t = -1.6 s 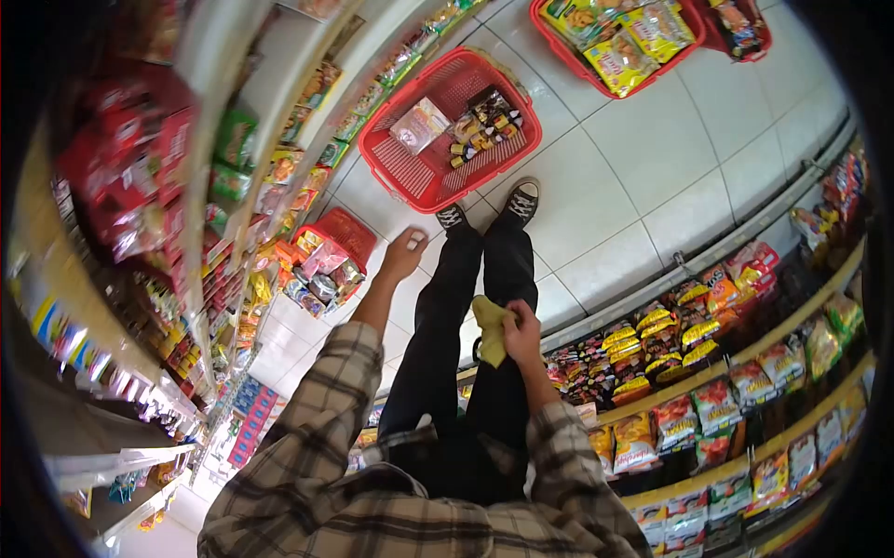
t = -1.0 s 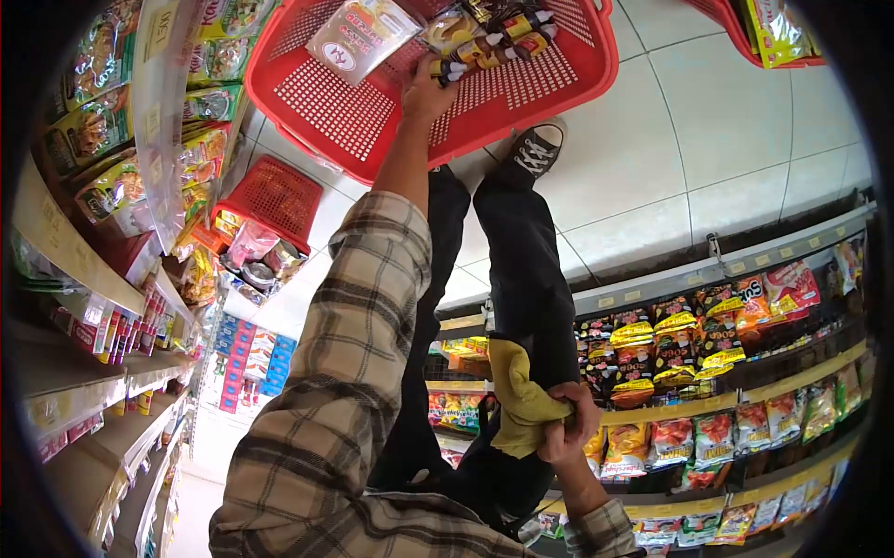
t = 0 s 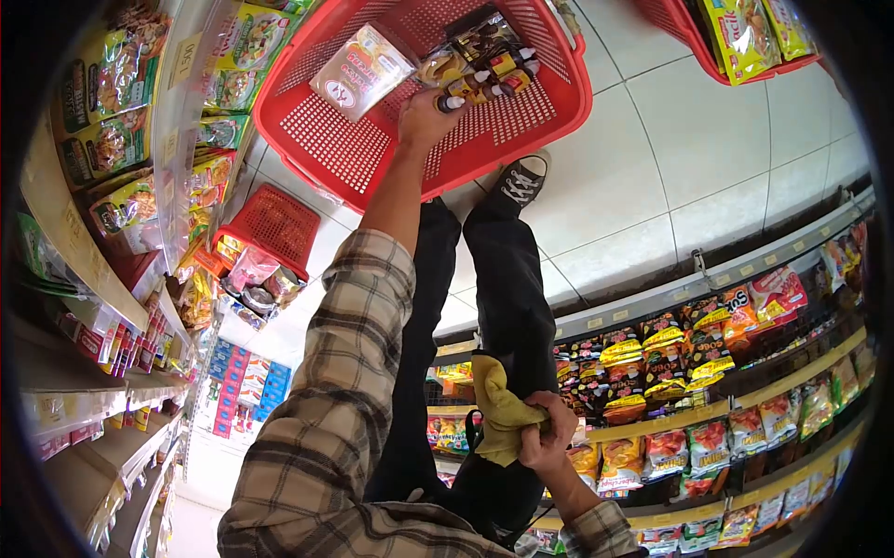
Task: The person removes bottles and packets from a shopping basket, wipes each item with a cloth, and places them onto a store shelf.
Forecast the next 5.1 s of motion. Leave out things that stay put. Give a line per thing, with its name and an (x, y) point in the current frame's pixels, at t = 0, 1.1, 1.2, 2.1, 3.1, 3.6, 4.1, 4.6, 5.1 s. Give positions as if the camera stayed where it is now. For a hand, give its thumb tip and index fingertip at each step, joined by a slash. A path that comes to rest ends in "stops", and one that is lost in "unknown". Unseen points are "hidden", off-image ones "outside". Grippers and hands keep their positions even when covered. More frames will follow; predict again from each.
yellow-green cloth: (500, 412) (498, 410) (496, 415) outside outside outside outside outside outside
small orange-labelled dropper bottle: hidden hidden hidden outside outside (313, 553) outside outside outside
small red dropper bottle: hidden hidden hidden outside (331, 553) hidden hidden hidden hidden
small dark green dropper bottle: hidden hidden (471, 88) outside (311, 546) (296, 546) (292, 556) outside outside
small dark brown dropper bottle: hidden hidden hidden outside (333, 548) (320, 549) (316, 557) hidden hidden
left hand: (464, 108)/(449, 90) (489, 97)/(489, 77) (488, 99)/(479, 78) outside (315, 553)/(309, 550) (299, 554)/(300, 549) outside outside outside
right hand: (531, 424)/(532, 403) (531, 424)/(531, 404) (526, 425)/(526, 405) outside outside/(304, 556) (301, 556)/(297, 552) outside outside outside

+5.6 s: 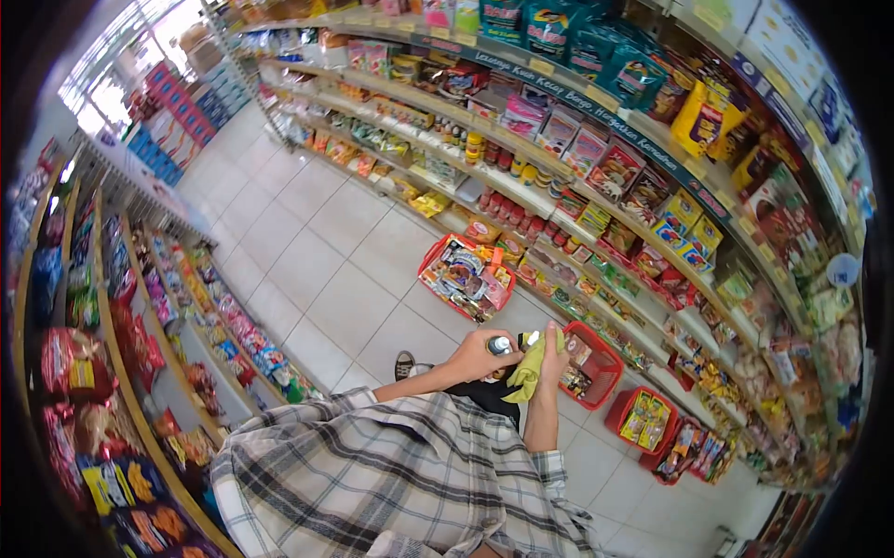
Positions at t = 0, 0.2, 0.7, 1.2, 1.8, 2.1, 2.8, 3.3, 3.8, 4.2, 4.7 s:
yellow-green cloth: (528, 368) (518, 359) (430, 322) (358, 271) (357, 185) (382, 162) (392, 154) (424, 153) (433, 152) (414, 146) (330, 107)
small orange-labelled dropper bottle: (527, 340) (509, 332) (406, 316) (314, 268) (335, 180) (359, 152) (385, 134) (424, 130) (431, 128) (417, 118) hidden
small red dropper bottle: hidden hidden hidden (309, 293) (323, 185) (341, 158) (349, 147) (303, 180) (296, 190) (302, 165) (314, 146)
small dark green dropper bottle: (499, 346) (483, 340) (381, 314) (290, 266) (328, 164) (346, 137) (345, 132) (292, 170) (285, 181) (290, 158) (330, 105)
small dark brown dropper bottle: hidden hidden hidden (288, 299) (305, 182) (324, 155) (333, 152) (288, 189) (281, 200) (288, 177) (322, 133)
left hand: (520, 356)/(515, 352) (506, 347)/(502, 341) (405, 321)/(408, 313) (304, 267)/(320, 262) (333, 176)/(339, 179) (355, 144)/(360, 149) (356, 132)/(355, 142) (298, 165)/(300, 174) (291, 182)/(294, 184) (295, 154)/(299, 161) (334, 105)/(338, 109)
right hand: (553, 322)/(539, 334) (529, 311)/(518, 325) (427, 277)/(424, 284) (353, 249)/(359, 242) (343, 167)/(346, 169) (376, 142)/(378, 144) (392, 132)/(398, 132) (423, 127)/(431, 127) (431, 123)/(449, 127) (418, 122)/(428, 126) (328, 104)/(340, 93)

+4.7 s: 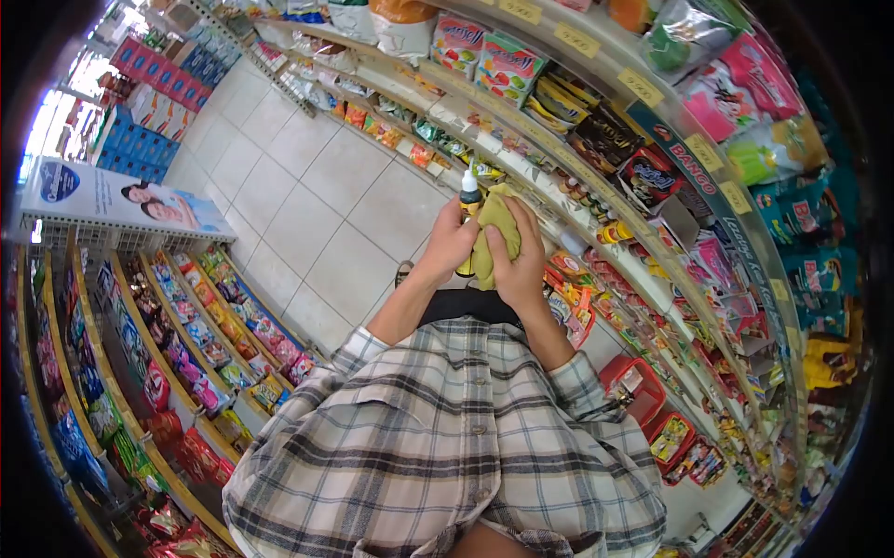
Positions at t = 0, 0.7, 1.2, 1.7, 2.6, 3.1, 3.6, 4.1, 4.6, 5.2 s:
yellow-green cloth: (493, 234) (524, 254) (521, 256) (545, 251) (524, 252) (548, 246) (538, 282) (570, 251) (575, 247) (569, 236)
small red dropper bottle: (437, 263) (508, 253) (521, 242) (534, 232) (525, 214) (514, 224) (512, 245) (577, 209) (579, 208) (564, 198)
small dark green dropper bottle: (471, 197) (481, 220) (486, 224) (510, 247) (496, 241) (485, 236) (489, 250) (427, 242) (397, 256) (397, 259)
small dark brown dropper bottle: (465, 265) hidden hidden hidden hidden hidden hidden hidden (386, 308) (385, 307)
left hand: (484, 206)/(486, 206) (508, 227)/(501, 224) (510, 225)/(502, 221) (527, 253)/(517, 237) (511, 238)/(504, 227) (514, 243)/(506, 240) (504, 262)/(487, 246) (439, 250)/(435, 246) (402, 263)/(402, 254) (404, 267)/(397, 254)
right hand: (490, 228)/(509, 198) (542, 207)/(522, 214) (523, 219)/(519, 214) (576, 198)/(547, 207) (562, 199)/(531, 202) (551, 213)/(550, 204) (526, 243)/(524, 241) (584, 213)/(591, 213) (590, 209)/(593, 214) (573, 196)/(579, 197)

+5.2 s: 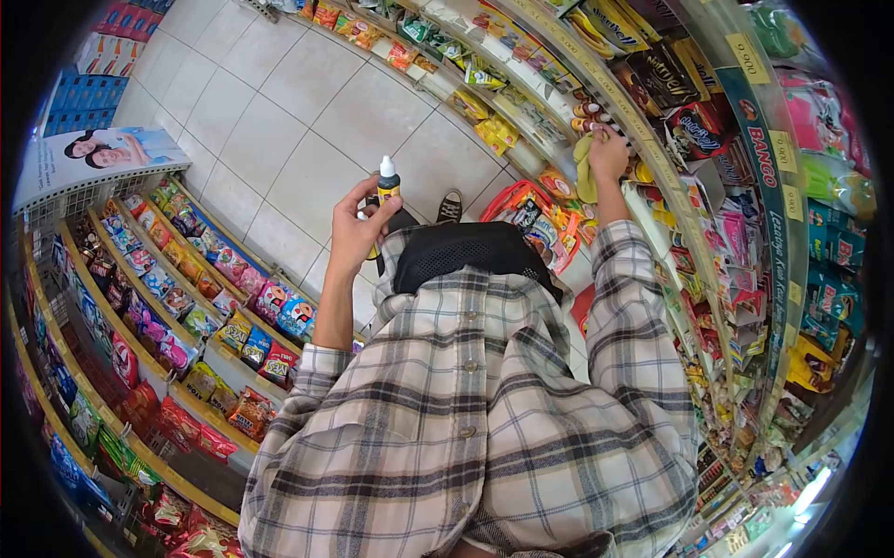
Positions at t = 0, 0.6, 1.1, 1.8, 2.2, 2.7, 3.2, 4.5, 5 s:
yellow-green cloth: (584, 167) (579, 164) (556, 176) (554, 211) (546, 204) (464, 236) (462, 285) (586, 193) (589, 185)
small dark green dropper bottle: (388, 187) (387, 188) (445, 163) (551, 176) (527, 172) (432, 224) (424, 269) (611, 149) (607, 143)
small dark brown dropper bottle: (373, 248) (370, 252) (403, 190) (504, 231) (439, 212) (366, 233) (362, 250) (426, 211) (395, 201)
left hand: (398, 198)/(387, 180) (401, 201)/(387, 184) (453, 177)/(433, 168) (537, 215)/(538, 172) (497, 204)/(500, 161) (416, 231)/(408, 218) (401, 274)/(412, 254) (445, 190)/(443, 192) (395, 198)/(398, 170)
right hand: (595, 126)/(600, 128) (584, 114)/(591, 110) (593, 138)/(576, 133) (596, 139)/(558, 150) (597, 157)/(553, 134) (528, 182)/(487, 182) (522, 263)/(499, 252) (611, 149)/(619, 144) (606, 140)/(613, 134)

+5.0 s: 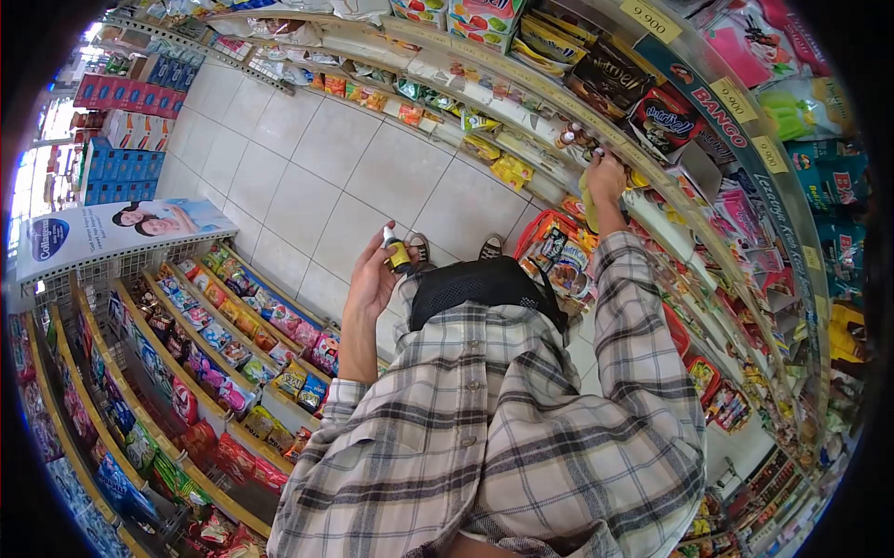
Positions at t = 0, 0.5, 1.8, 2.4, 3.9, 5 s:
yellow-green cloth: (590, 202) (588, 197) (529, 240) (481, 235) (515, 326) (546, 418)
small dark brown dropper bottle: (397, 251) (423, 229) (531, 196) (458, 196) (502, 276) (594, 156)
left hand: (394, 249)/(396, 224) (425, 229)/(422, 208) (516, 225)/(523, 216) (464, 214)/(473, 185) (518, 285)/(524, 273) (602, 165)/(604, 157)
right hand: (595, 154)/(601, 146) (596, 151)/(604, 144) (580, 167)/(546, 181) (515, 163)/(481, 175) (563, 317)/(559, 303) (580, 432)/(567, 422)

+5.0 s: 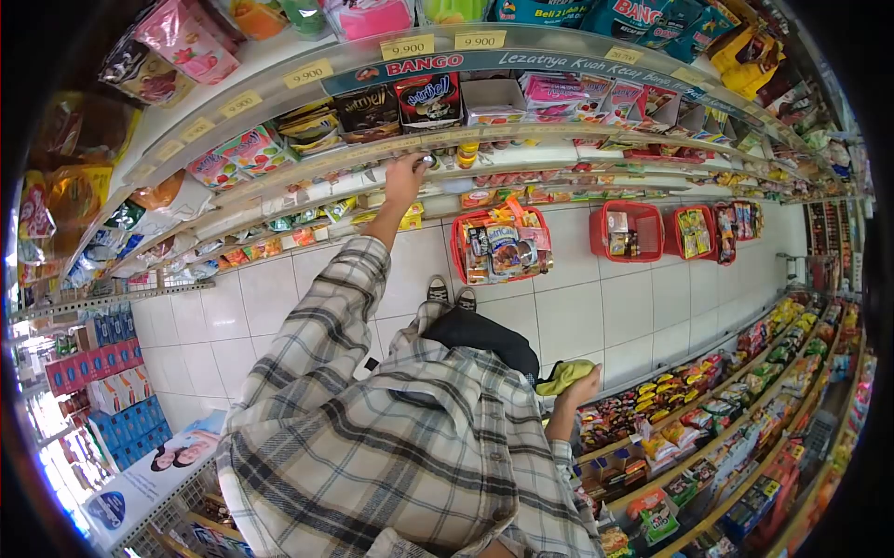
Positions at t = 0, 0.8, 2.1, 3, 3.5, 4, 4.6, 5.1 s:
yellow-green cloth: (564, 377) (546, 385) (595, 364) (639, 271) (642, 263) (646, 267) (643, 271) (656, 283)
bunch of white-capped dropper bottles: hidden hidden (665, 241) (664, 245) (660, 247) (655, 253) (658, 250) (705, 241)
left hand: (429, 165)/(427, 157) (429, 167)/(426, 158) (513, 234)/(505, 222) (638, 250)/(637, 243) (638, 257)/(632, 250) (631, 265)/(628, 261) (633, 261)/(629, 260) (667, 246)/(663, 241)
right hand: (601, 364)/(585, 366) (568, 370)/(552, 377) (618, 348)/(614, 352) (637, 263)/(633, 268) (640, 257)/(636, 262) (640, 259)/(636, 263) (640, 263)/(636, 268) (663, 279)/(657, 275)

